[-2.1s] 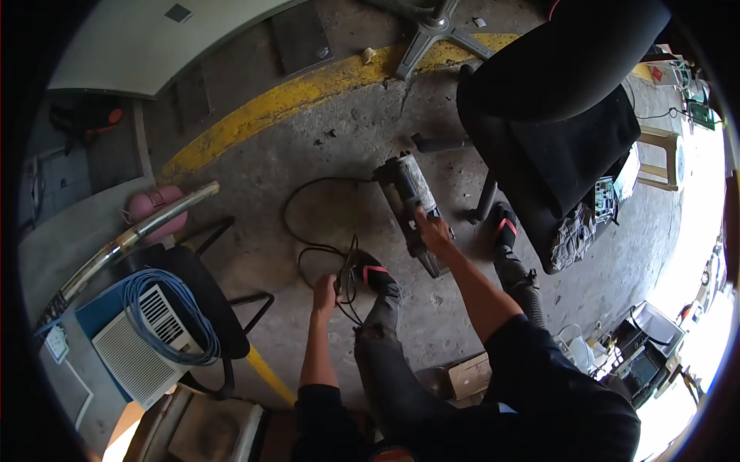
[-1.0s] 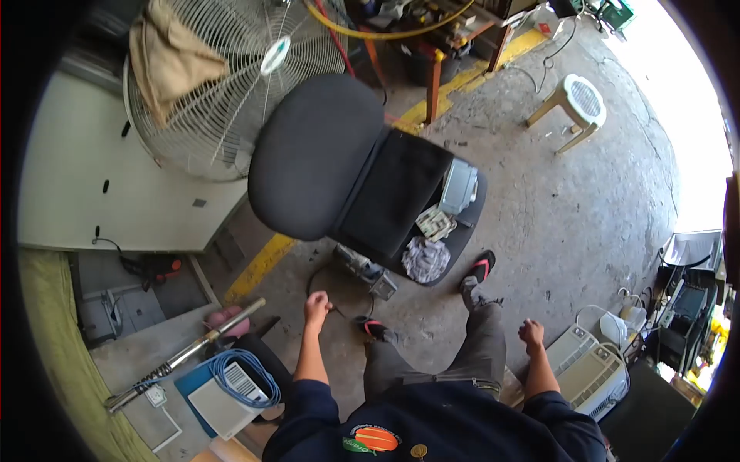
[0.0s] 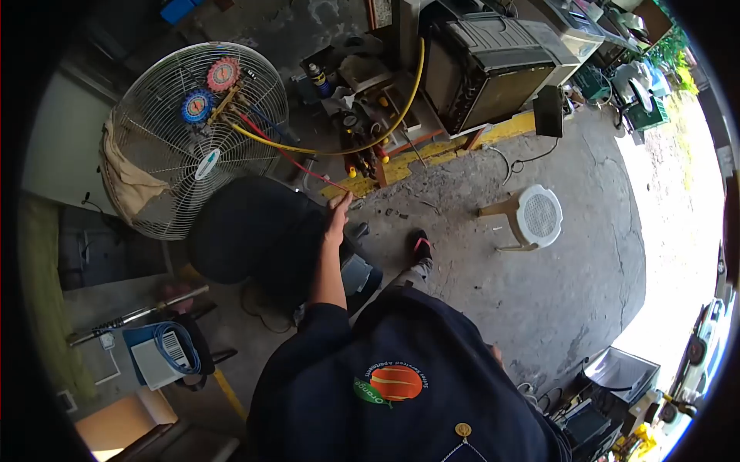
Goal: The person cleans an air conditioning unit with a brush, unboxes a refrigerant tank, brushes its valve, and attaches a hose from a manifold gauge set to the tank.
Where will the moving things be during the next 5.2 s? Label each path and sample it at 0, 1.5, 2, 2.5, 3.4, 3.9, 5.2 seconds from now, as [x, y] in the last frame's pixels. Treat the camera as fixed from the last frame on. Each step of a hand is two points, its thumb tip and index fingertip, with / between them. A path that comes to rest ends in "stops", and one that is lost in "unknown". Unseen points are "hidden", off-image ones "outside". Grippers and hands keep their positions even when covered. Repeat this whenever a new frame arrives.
bunch of red and yellow hand tools: [362, 144] [320, 230] [303, 250] stops
yellow and black screwdriver: [385, 104] [385, 104] [385, 104] [385, 104] [385, 104] [370, 192] [303, 267]
green-handled paintbrush: [370, 117] [370, 117] [370, 117] [370, 117] [370, 107] [347, 239] [298, 273]
left hand: [350, 197]/[348, 197] [313, 235]/[317, 232] [300, 249]/[307, 250] [380, 128]/[363, 126] [376, 116]/[372, 119] [357, 240]/[357, 245] [298, 270]/[300, 272]
right hand: [481, 346]/[483, 341] [486, 210]/[485, 215] [493, 226]/[495, 228] [441, 171]/[441, 167] [411, 152]/[411, 154] [418, 195]/[422, 197] [374, 97]/[373, 92]

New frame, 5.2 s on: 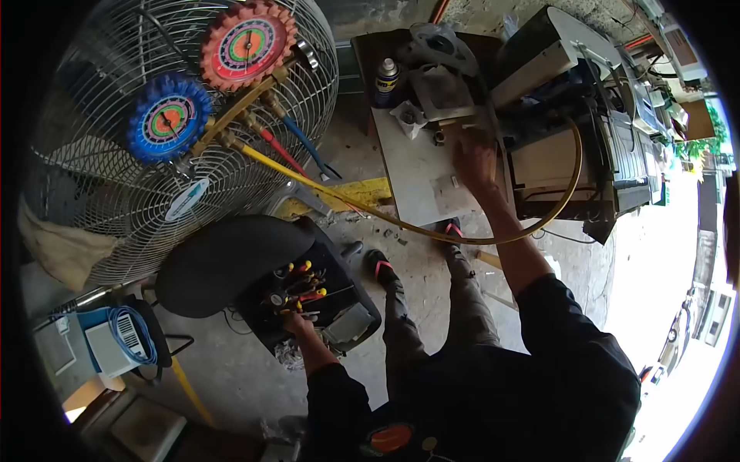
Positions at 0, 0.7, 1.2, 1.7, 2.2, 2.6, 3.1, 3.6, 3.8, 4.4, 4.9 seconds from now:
small utility knife: hidden hidden hidden [470, 283] [419, 310] [402, 334] [415, 329] [424, 326] [432, 316] hidden hidden
left hand: [287, 304]/[289, 307] [280, 308]/[284, 305] [290, 320]/[291, 326] [394, 302]/[395, 295] [375, 332]/[372, 317] [372, 337]/[371, 321] [382, 330]/[383, 316] [412, 329]/[414, 321] [420, 318]/[424, 314] [475, 244]/[469, 228] [465, 175]/[465, 163]
right hand: [457, 145]/[458, 135] [471, 134]/[472, 132] [509, 167]/[501, 165] [468, 300]/[461, 294] [438, 329]/[434, 315] [430, 345]/[421, 333] [440, 339]/[428, 327] [437, 332]/[436, 320] [442, 321]/[449, 310] [503, 331]/[497, 314] [533, 361]/[528, 346]

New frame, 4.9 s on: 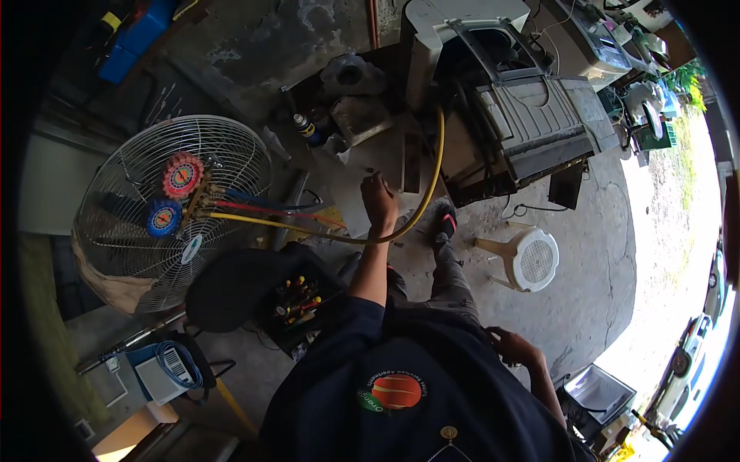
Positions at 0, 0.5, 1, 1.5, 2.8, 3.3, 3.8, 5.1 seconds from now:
beige plastic control panel cover: [410, 162] [410, 162] [412, 150] [411, 160] [313, 333] [302, 355] [313, 336] [261, 311]
left hand: [387, 183]/[384, 173] [412, 169]/[404, 158] [416, 166]/[405, 150] [412, 172]/[402, 172] [314, 349]/[313, 349] [303, 368]/[303, 368] [314, 345]/[314, 346] [270, 297]/[268, 298]
right hand: [490, 341]/[484, 327] [500, 304]/[490, 295] [505, 297]/[492, 292] [498, 299]/[496, 298] [469, 307]/[475, 305] [467, 321]/[457, 317] [443, 319]/[456, 313] [455, 301]/[460, 300]

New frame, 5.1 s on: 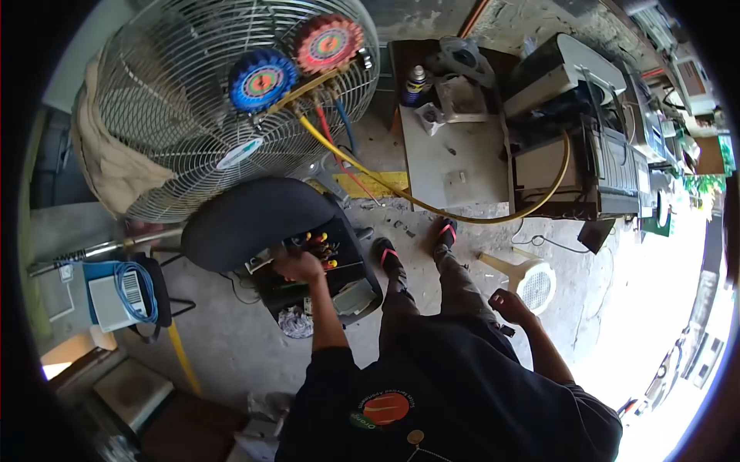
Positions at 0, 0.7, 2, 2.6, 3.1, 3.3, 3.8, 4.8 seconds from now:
left hand: [294, 245]/[289, 245] [461, 152]/[458, 148] [375, 322]/[372, 323] [391, 342]/[389, 343] [380, 289]/[382, 299] [372, 251]/[371, 254] [374, 291]/[373, 284] [551, 287]/[549, 286]
right hand: [492, 302]/[494, 302] [509, 338]/[508, 339] [485, 125]/[482, 123] [474, 66]/[472, 62] [487, 244]/[482, 238] [506, 263]/[506, 252] [526, 312]/[529, 301] [549, 383]/[547, 380]

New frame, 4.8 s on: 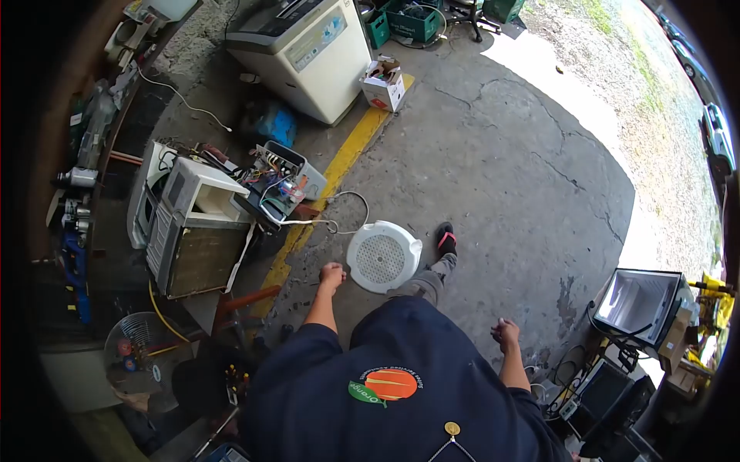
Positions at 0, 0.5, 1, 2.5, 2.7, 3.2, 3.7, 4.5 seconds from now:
printed cardboard box: [383, 88] [383, 88] [383, 88] [382, 85] [388, 83] [394, 90] [392, 160] [373, 280]
pink refrigerant tank: [383, 73] [383, 73] [383, 73] [375, 72] [374, 69] [374, 75] [364, 126] [362, 263]
left hand: [341, 267]/[342, 266] [410, 182]/[410, 179] [457, 185]/[452, 187] [473, 83]/[473, 83] [482, 83]/[483, 84] [527, 112]/[528, 114] [544, 198]/[542, 196] [502, 380]/[504, 371]
right hand: [500, 321]/[498, 318] [535, 219]/[533, 221] [467, 53]/[467, 56] [382, 88]/[387, 90] [379, 83]/[382, 85] [388, 91]/[387, 92] [369, 151]/[375, 148] [348, 294]/[353, 287]

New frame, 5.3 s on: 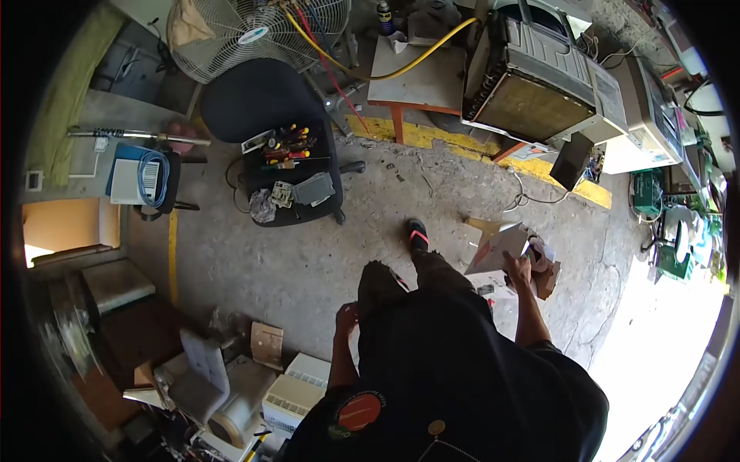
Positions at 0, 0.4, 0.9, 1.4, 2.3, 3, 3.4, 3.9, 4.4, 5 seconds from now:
printed cardboard box: [504, 260] [447, 215] [390, 231] [372, 231] [390, 203] [416, 194] [439, 195] [452, 201] [440, 194] [484, 201]
pink refrigerant tank: [536, 256] [489, 234] [399, 227] [402, 225] [520, 258] [525, 253] stops
left hand: [355, 303]/[357, 303] [389, 232]/[387, 231] [372, 227]/[369, 225] [369, 212]/[374, 214] [358, 207]/[360, 206] [383, 200]/[381, 196] [402, 201]/[400, 200] [404, 203]/[403, 205] [398, 196]/[399, 194] [450, 202]/[448, 198]
right hand: [507, 256]/[512, 257] [454, 232]/[459, 235] [363, 244]/[379, 237] [377, 242]/[381, 241] [535, 252]/[531, 264] [516, 263]/[518, 267] [502, 197]/[505, 192] [389, 197]/[391, 197] [363, 165]/[364, 167] [449, 188]/[449, 188]

